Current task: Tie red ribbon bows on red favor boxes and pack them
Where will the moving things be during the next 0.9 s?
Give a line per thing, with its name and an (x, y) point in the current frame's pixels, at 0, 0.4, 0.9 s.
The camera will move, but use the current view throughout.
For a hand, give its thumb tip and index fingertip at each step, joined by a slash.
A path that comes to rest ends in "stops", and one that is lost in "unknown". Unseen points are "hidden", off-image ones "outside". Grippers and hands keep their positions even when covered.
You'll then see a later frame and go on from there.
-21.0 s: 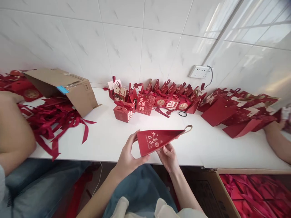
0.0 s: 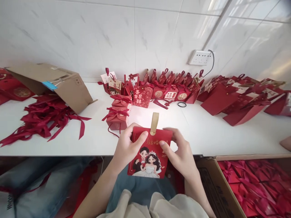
red favor box with cartoon wedding couple and gold loop handle: (150, 153) (174, 159) (190, 160)
left hand: (147, 131)/(144, 135) (170, 138)/(166, 137) (186, 138)/(183, 140)
right hand: (161, 141)/(161, 133) (180, 140)/(178, 138) (194, 140)/(194, 141)

